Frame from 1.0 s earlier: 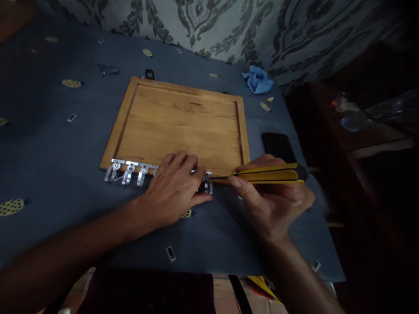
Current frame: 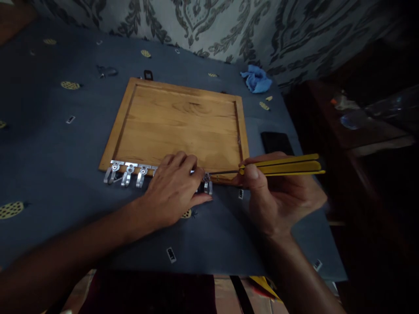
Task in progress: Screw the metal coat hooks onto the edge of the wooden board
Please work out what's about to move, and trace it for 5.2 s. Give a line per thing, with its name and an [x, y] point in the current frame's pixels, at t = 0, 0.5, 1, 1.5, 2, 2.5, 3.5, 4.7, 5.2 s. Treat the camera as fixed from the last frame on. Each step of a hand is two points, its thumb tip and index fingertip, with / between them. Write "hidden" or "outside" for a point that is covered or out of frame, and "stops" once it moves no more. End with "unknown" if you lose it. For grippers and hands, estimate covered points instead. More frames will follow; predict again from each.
yellow and black screwdriver: [267, 168] [256, 168] [261, 169] [256, 170] [258, 172] [273, 171] [261, 172] [255, 177] [255, 180]
right hand: [241, 165]/[239, 176] [231, 167]/[234, 171] [249, 167]/[237, 158] [234, 171]/[232, 177] [240, 171]/[236, 176] [255, 166]/[244, 171] [235, 170]/[238, 175] [237, 182]/[240, 164] [230, 179]/[238, 173]

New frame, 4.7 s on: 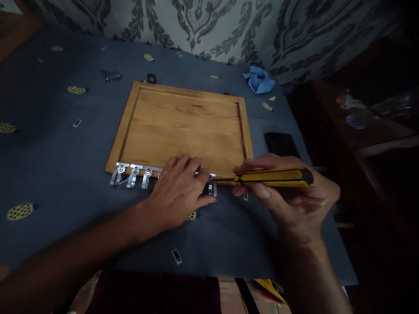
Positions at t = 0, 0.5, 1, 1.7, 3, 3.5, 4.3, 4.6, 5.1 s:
yellow and black screwdriver: [262, 179] [262, 182] [281, 175] [269, 174] [263, 181] [261, 176] [253, 178] [256, 178] [260, 182]
right hand: [243, 184]/[246, 166] [236, 180]/[244, 175] [263, 172]/[263, 170] [251, 176]/[250, 169] [236, 181]/[238, 183] [239, 179]/[240, 169] [258, 141]/[280, 193] [259, 149]/[279, 197] [266, 169]/[282, 206]

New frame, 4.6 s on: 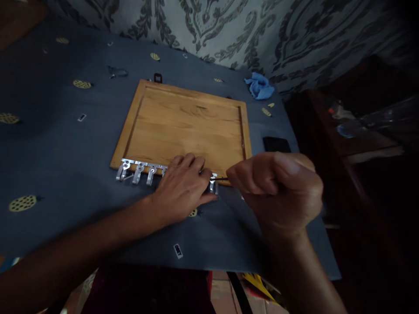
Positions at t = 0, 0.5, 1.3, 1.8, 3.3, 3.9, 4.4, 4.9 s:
yellow and black screwdriver: [262, 177] [264, 181] [281, 181] [270, 176] [272, 174] [275, 175] [237, 149] [231, 154]
left hand: [213, 195]/[205, 177] [213, 195]/[204, 178] [213, 196]/[204, 178] [213, 195]/[204, 178] [211, 194]/[205, 175] [190, 187]/[185, 175] outside outside
right hand: [268, 151]/[281, 195] [274, 168]/[283, 203] [313, 157]/[310, 201] [288, 147]/[290, 195] [320, 142]/[300, 194] [356, 133]/[304, 181] [282, 133]/[271, 139] [241, 154]/[232, 146]

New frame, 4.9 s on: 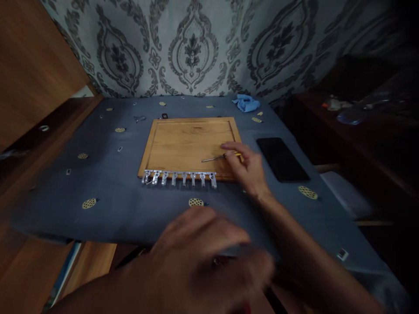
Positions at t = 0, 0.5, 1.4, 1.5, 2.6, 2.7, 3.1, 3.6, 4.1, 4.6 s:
yellow and black screwdriver: [225, 156] [226, 155] [226, 155] [226, 155] [226, 155] [226, 155] [226, 155] [228, 159] [263, 141] [238, 156]
left hand: [242, 263]/[254, 254] [187, 194]/[191, 186] [200, 187]/[202, 177] [201, 185]/[201, 176] [214, 186]/[210, 176] stops
right hand: [227, 153]/[221, 149] [209, 187]/[206, 172] [209, 190]/[206, 173] [208, 190]/[207, 173] [207, 188]/[207, 174] [208, 189]/[208, 174] [222, 181]/[221, 164] [237, 160]/[232, 154] [274, 123]/[269, 133] [243, 144]/[242, 148]

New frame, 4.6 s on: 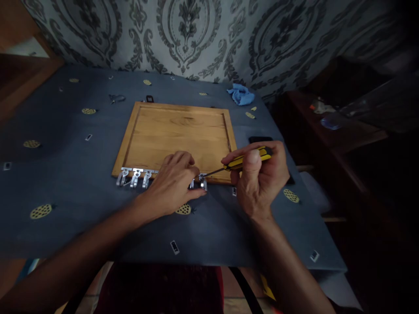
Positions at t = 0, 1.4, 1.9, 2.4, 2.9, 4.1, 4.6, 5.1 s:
yellow and black screwdriver: [238, 162] [226, 159] [225, 159] [236, 160] [239, 162] [229, 162] [229, 162] [237, 165]
right hand: [248, 149]/[243, 152] [220, 154]/[219, 161] [219, 156]/[219, 161] [237, 155]/[232, 155] [241, 155]/[234, 157] [221, 155]/[221, 158] [222, 156]/[222, 158] [237, 155]/[233, 161]

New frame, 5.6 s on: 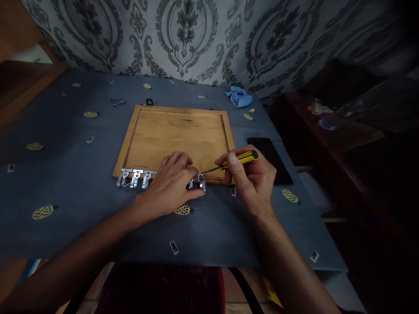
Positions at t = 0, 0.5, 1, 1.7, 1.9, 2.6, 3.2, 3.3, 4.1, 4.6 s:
left hand: [202, 192]/[196, 178] [198, 185]/[193, 170] [202, 197]/[197, 175] [203, 196]/[196, 176] stops
right hand: [227, 154]/[226, 161] [229, 152]/[228, 159] [230, 154]/[228, 160] [226, 158]/[223, 164] [231, 157]/[227, 162] [234, 157]/[230, 162] [216, 162]/[219, 162] [212, 163]/[217, 164] [232, 157]/[231, 161] [224, 159]/[225, 162]

